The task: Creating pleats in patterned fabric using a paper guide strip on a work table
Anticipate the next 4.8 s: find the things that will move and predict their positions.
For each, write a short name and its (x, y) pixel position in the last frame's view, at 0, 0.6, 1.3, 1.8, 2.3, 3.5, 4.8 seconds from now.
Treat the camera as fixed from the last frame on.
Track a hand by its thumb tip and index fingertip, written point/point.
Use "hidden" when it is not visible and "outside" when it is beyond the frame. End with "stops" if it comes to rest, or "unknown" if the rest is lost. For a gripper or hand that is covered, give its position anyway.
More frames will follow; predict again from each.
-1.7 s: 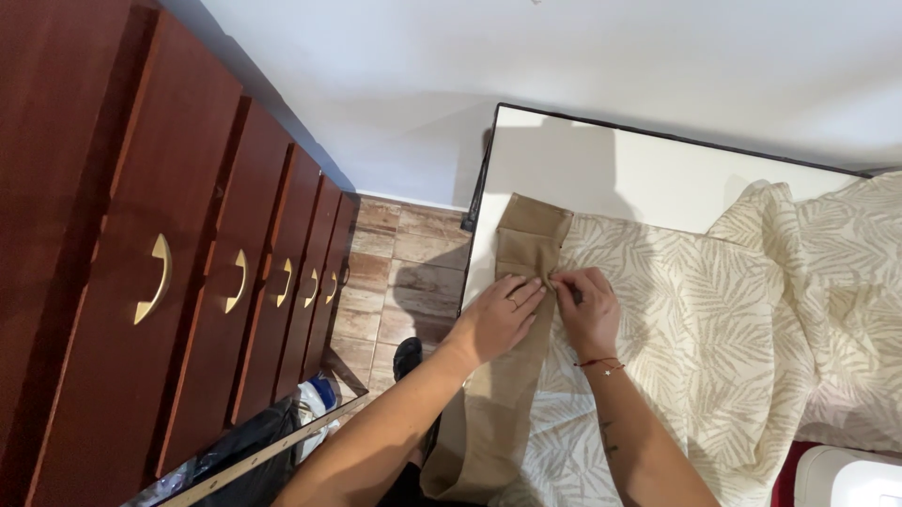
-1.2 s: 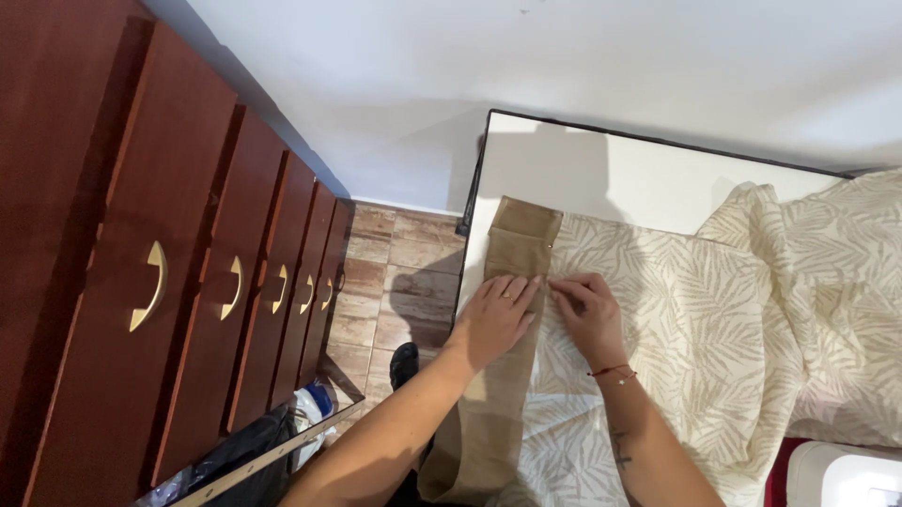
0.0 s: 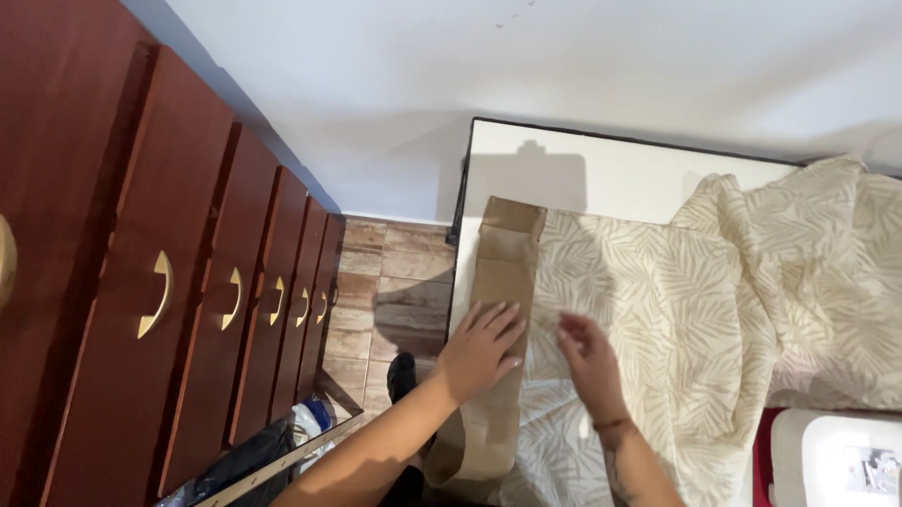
long tan strip: (499, 375) (504, 343) (502, 339) (504, 328) (505, 319) (502, 331) (495, 338)
left hand: (519, 357)/(524, 322) (483, 360)/(483, 338) (485, 337)/(482, 313) (484, 320)/(485, 310) (488, 305)/(484, 302) (470, 308)/(467, 287) (480, 332)/(478, 326)
right hand: (561, 332)/(564, 316) (519, 349)/(537, 322) (524, 344)/(529, 325) (527, 330)/(531, 324) (524, 315)/(528, 310) stops

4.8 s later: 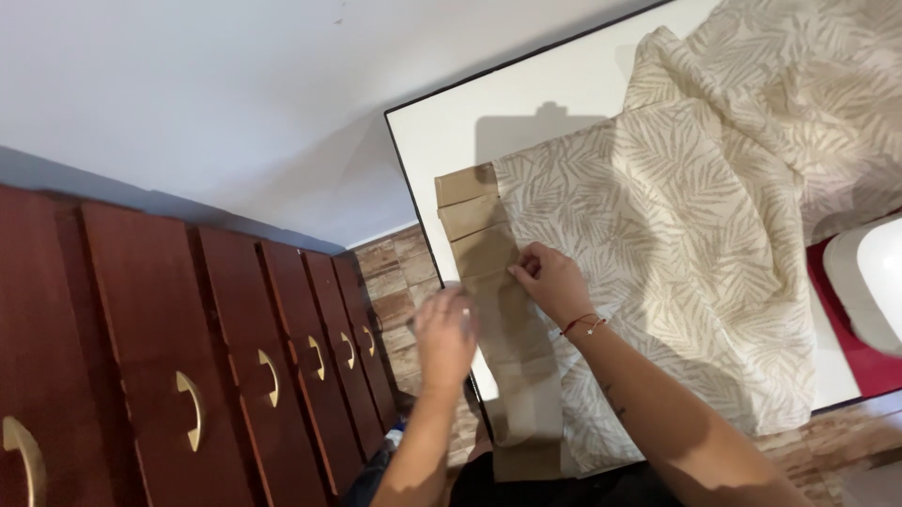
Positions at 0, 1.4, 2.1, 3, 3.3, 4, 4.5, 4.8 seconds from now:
long tan strip: (502, 307) (501, 308) (509, 304) (519, 290) (513, 293) (513, 285) (514, 291) (511, 298)
left hand: (477, 312)/(473, 307) (525, 461)/(558, 450) (464, 370)/(468, 360) (490, 230)/(467, 196) (468, 218)/(440, 189) (515, 308)/(511, 293) (518, 311)/(511, 288) (519, 306)/(512, 269)
right hand: (514, 271)/(522, 267) (512, 269)/(521, 266) (524, 260)/(538, 255) (521, 267)/(536, 260) (515, 271)/(530, 263) (516, 269)/(528, 260) (515, 270)/(534, 257) (522, 273)/(537, 259)

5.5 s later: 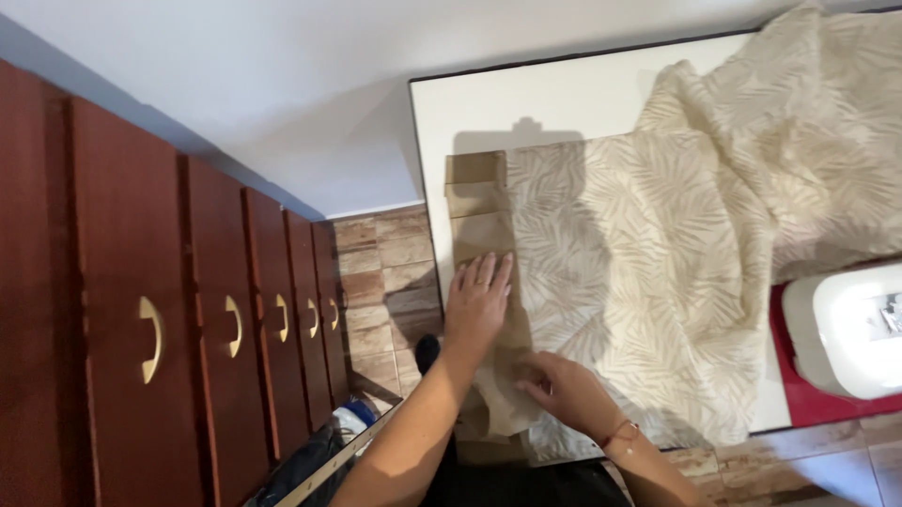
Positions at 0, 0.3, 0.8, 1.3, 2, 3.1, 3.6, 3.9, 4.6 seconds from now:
left hand: (507, 282)/(510, 256) (504, 291)/(508, 263) (503, 283)/(510, 255) (509, 287)/(513, 256) (508, 290)/(509, 261) (512, 299)/(510, 263) (521, 309)/(515, 265) (523, 306)/(513, 265) (514, 296)/(507, 266)
right hand: (520, 386)/(514, 367) outside unknown

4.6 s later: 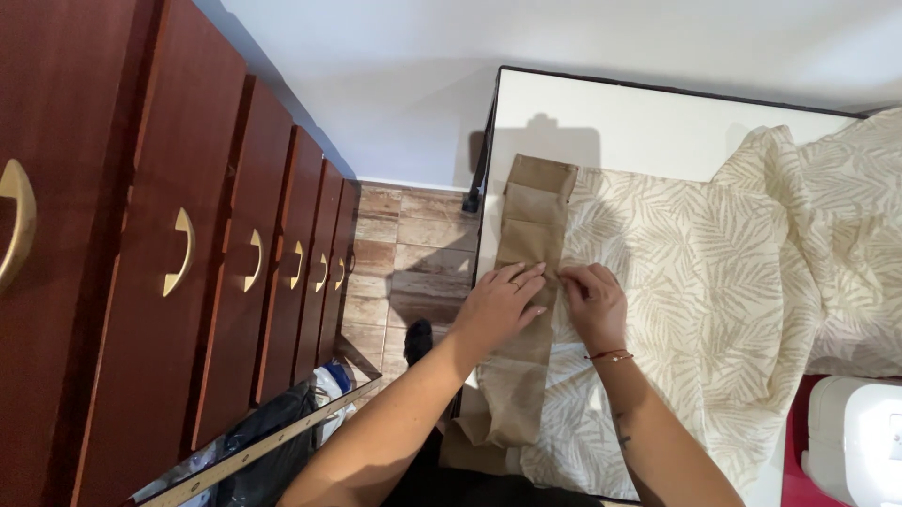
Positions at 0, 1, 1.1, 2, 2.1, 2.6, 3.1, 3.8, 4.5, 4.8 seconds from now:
left hand: (545, 311)/(546, 279) (534, 310)/(548, 282) (534, 311)/(546, 284) (541, 319)/(547, 280) (540, 319)/(548, 280) (540, 319)/(549, 280) (534, 320)/(541, 285) (508, 327)/(506, 290) (501, 318)/(496, 305) (505, 307)/(499, 306)
right hand: (563, 279)/(562, 275) (559, 277)/(558, 270) (560, 278)/(561, 269) (561, 293)/(564, 277) (560, 293)/(562, 278) (562, 296)/(560, 278) (553, 364)/(567, 346) (552, 334)/(555, 313) (543, 321)/(549, 314) (546, 311)/(550, 313)

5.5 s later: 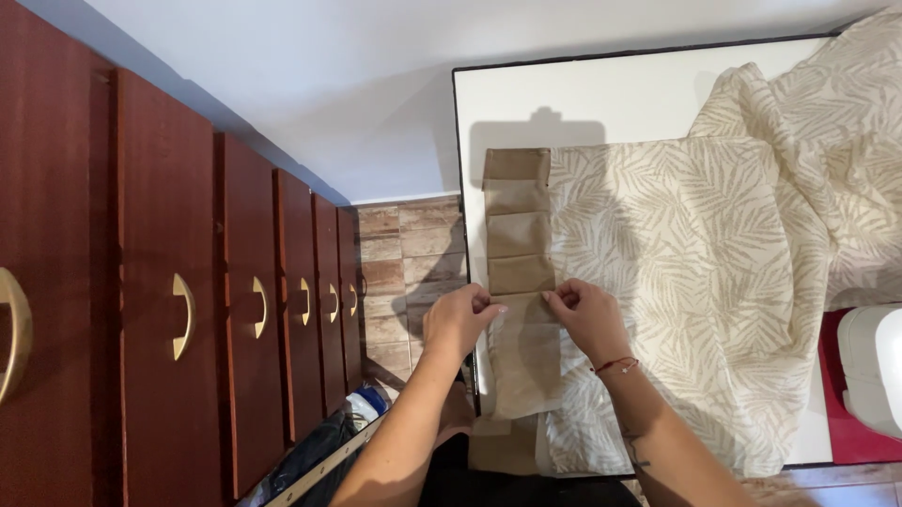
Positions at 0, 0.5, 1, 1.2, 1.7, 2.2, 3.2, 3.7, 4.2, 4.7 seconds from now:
long tan strip: (523, 304) (522, 305) (523, 306) (524, 306) (524, 305) (520, 307) (517, 315) (516, 325) stops
left hand: (501, 310)/(489, 305) (506, 309)/(503, 308) (539, 333)/(545, 316) (544, 338)/(546, 317) (545, 338)/(545, 312) (530, 328)/(545, 305) (529, 328)/(542, 303) (534, 335)/(546, 304) (542, 345)/(550, 306) (541, 347)/(549, 308)
right hand: (545, 296)/(554, 303) (546, 297)/(555, 301) (545, 296)/(553, 299) (545, 295)/(554, 299) (547, 295)/(561, 294) (548, 371)/(568, 356) (526, 457)/(523, 423) outside outside outside

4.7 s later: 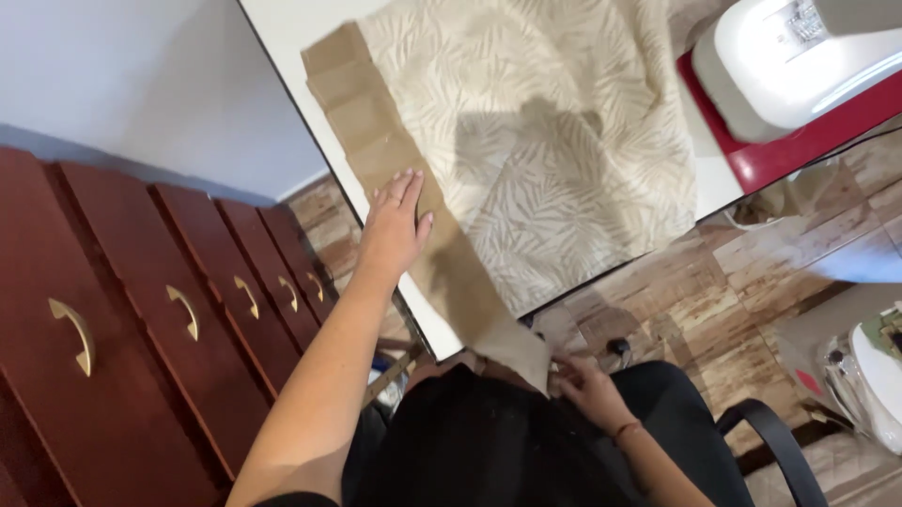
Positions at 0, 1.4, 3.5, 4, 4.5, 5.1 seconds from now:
left hand: (429, 212)/(419, 171) (433, 213)/(420, 169) (445, 206)/(429, 177) stops
right hand: (556, 380)/(553, 364) (522, 400)/(550, 397) unknown

